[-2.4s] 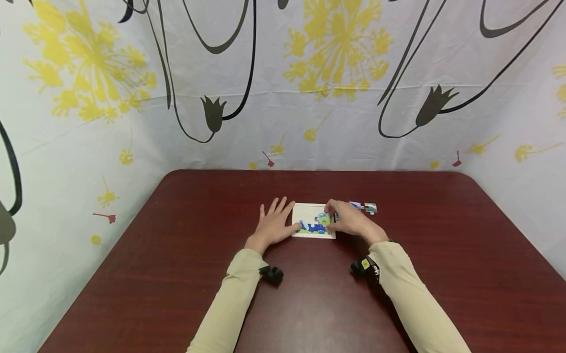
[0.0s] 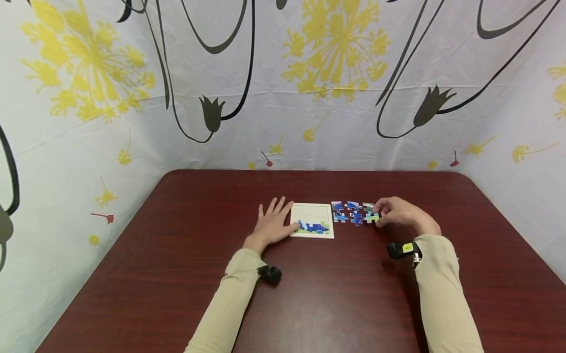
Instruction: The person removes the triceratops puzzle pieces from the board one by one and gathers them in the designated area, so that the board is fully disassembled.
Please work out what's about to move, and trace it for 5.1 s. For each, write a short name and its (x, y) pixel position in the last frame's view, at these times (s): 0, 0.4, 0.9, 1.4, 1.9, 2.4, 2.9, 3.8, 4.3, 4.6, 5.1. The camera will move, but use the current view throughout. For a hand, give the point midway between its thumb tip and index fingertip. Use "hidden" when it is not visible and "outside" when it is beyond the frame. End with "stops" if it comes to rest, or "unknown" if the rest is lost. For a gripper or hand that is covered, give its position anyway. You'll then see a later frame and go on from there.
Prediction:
right hand: (381, 219) (382, 221) (381, 221) (380, 217) (333, 219) (308, 229) stops

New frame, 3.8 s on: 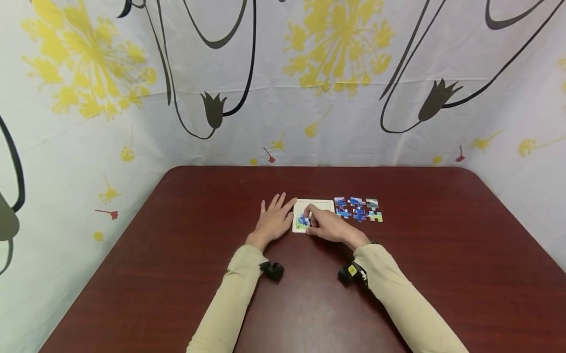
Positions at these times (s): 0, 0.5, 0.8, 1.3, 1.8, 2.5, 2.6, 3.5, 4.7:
blue puzzle corner piece with green grass: (302, 222) (302, 222) (302, 222) (301, 222) (302, 221) (330, 216) (337, 219) (343, 227) (340, 226)
right hand: (310, 224) (310, 225) (310, 224) (308, 225) (309, 223) (339, 219) (345, 223) (352, 229) (346, 224)

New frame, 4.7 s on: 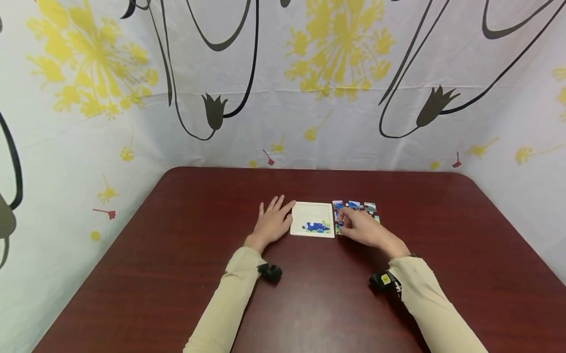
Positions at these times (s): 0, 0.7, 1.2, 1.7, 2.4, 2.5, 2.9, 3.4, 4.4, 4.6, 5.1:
dark blue puzzle edge piece: (312, 227) (312, 227) (311, 226) (310, 226) (309, 226) (311, 223) (350, 218) (360, 229) stops
right hand: (345, 227) (321, 229) (321, 228) (320, 228) (320, 224) (324, 222) (358, 221) (370, 233) stops

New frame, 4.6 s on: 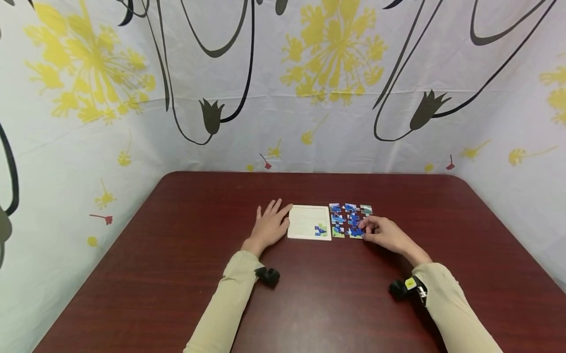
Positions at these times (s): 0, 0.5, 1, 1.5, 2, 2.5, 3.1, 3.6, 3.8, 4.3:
blue, green and white puzzle corner piece: (320, 230) (320, 230) (320, 230) (320, 230) (322, 229) (322, 229) (370, 225) (373, 236) stops
right hand: (367, 233) (366, 230) (336, 230) (329, 232) (328, 231) (330, 229) (377, 226) (380, 237) stops

